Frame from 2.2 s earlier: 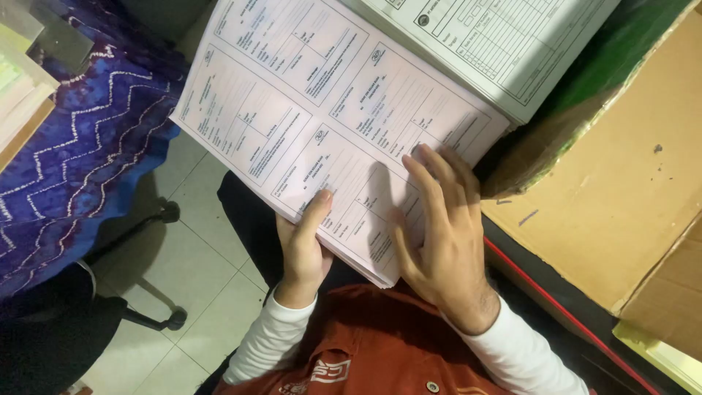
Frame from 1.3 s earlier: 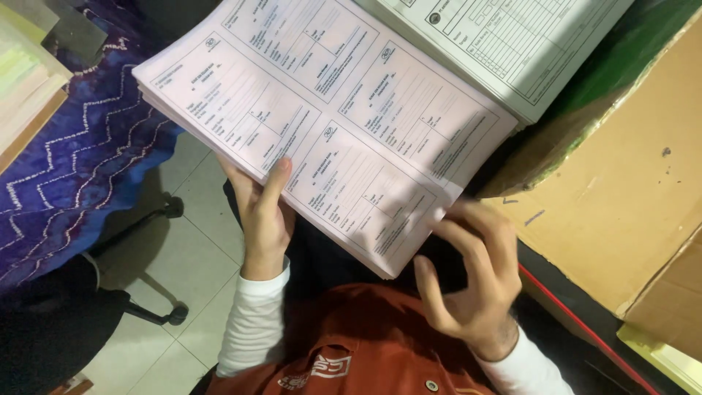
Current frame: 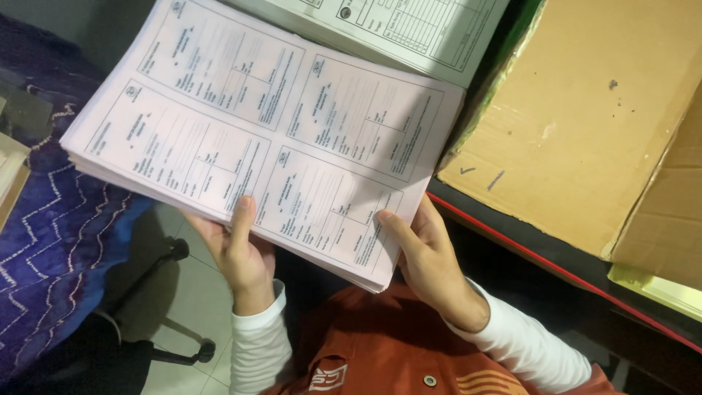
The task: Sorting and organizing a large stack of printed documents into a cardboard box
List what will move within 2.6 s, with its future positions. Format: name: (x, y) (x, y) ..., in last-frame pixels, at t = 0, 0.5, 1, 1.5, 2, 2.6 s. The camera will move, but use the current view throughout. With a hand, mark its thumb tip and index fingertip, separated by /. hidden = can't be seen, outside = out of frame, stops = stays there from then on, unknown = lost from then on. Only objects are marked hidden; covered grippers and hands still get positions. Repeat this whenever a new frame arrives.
stack of pink printed forms: (274, 136) (248, 143) (262, 145) (277, 141) stops
left hand: (246, 199)/(167, 174) (221, 214)/(133, 210) (233, 209)/(161, 191) (246, 206)/(180, 184) (238, 197)/(181, 171) (238, 192)/(188, 168)
right hand: (386, 209)/(384, 186) (378, 214)/(376, 183) (388, 238)/(406, 167) (402, 230)/(414, 180) (403, 232)/(432, 184) (395, 238)/(414, 199)

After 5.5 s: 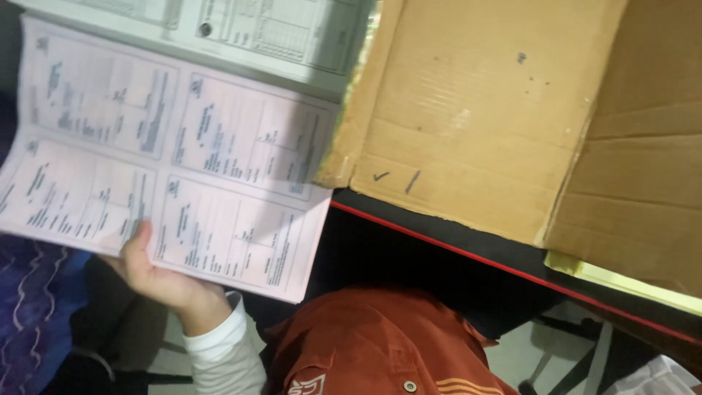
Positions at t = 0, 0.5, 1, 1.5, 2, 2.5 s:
stack of pink printed forms: (165, 167) (159, 171) (155, 174) (161, 170) (160, 173) (113, 200)
left hand: (145, 230)/(92, 202) (121, 220)/(65, 213) (128, 234)/(70, 222) (142, 220)/(55, 224) (150, 221)/(54, 223) (137, 267)/(18, 280)

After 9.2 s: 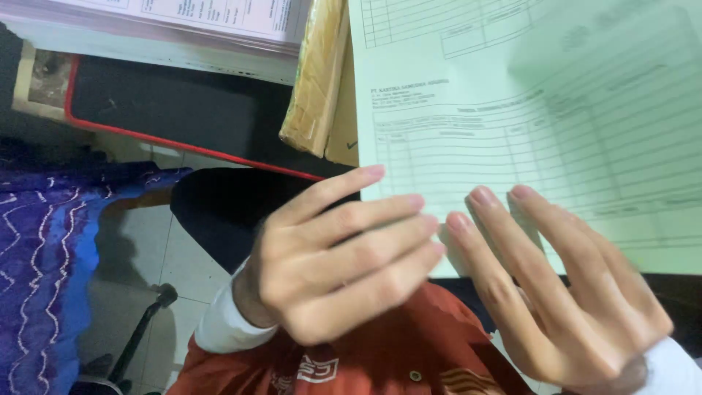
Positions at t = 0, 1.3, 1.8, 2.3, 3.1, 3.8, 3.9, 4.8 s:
green delivery form sheet: (526, 126) (441, 90) (441, 91) (441, 91) hidden hidden hidden hidden
yellow printed form sheet: hidden hidden hidden (644, 130) (443, 75) (441, 59) (437, 87) (437, 87)
left hand: (433, 255)/(442, 250) (423, 198)/(422, 148) (467, 197)/(479, 161) (576, 250)/(576, 239) (388, 175)/(410, 165) (360, 172)/(372, 157) (268, 140)/(299, 129) (216, 195)/(184, 194)
right hand: (478, 263)/(458, 217) (619, 234)/(629, 220) unknown

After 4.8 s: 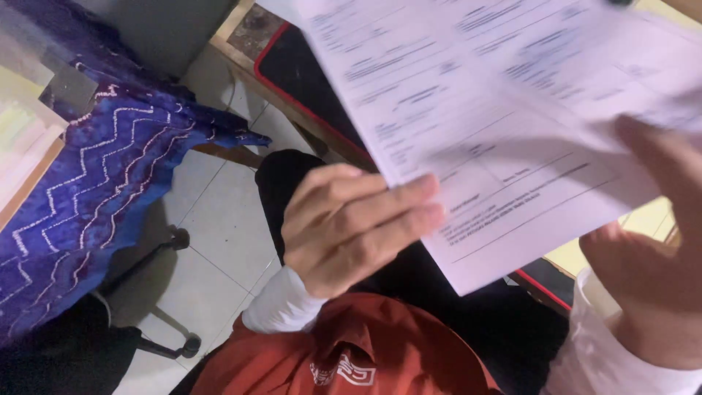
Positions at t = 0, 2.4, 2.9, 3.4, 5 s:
pink printed form sheet: (494, 115) (650, 184) (650, 184) (650, 184) hidden
pale green-white table form sheet: hidden hidden hidden outside (600, 179)
left hand: (431, 217)/(426, 211) (568, 285)/(587, 266) (659, 297)/(683, 298) outside (531, 229)/(549, 217)

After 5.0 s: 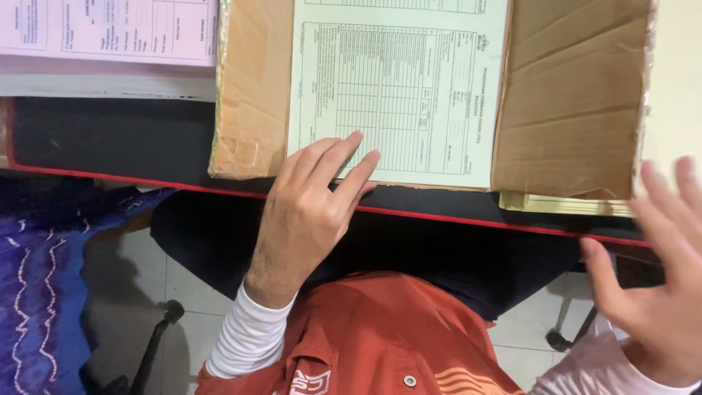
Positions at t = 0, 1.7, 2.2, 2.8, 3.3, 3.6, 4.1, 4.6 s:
blank yellow sheet: hidden (505, 151) (398, 92) (400, 72) (396, 53) stops
pink printed form sheet: hidden hidden hidden hidden (192, 30) (125, 46) (61, 60) (366, 91)
left hand: (370, 172)/(373, 154) (388, 283)/(341, 316) (328, 193)/(336, 179) (353, 173)/(349, 145) (224, 84)/(161, 22) (129, 75)/(135, 74) (15, 75)/(15, 64) (393, 214)/(408, 214)
right hand: (587, 223)/(601, 205) (440, 314)/(437, 284) (376, 222)/(358, 200) (426, 165)/(407, 150) (422, 162)/(425, 131) (418, 163)/(417, 141) (417, 160)/(412, 145) (571, 186)/(633, 213)

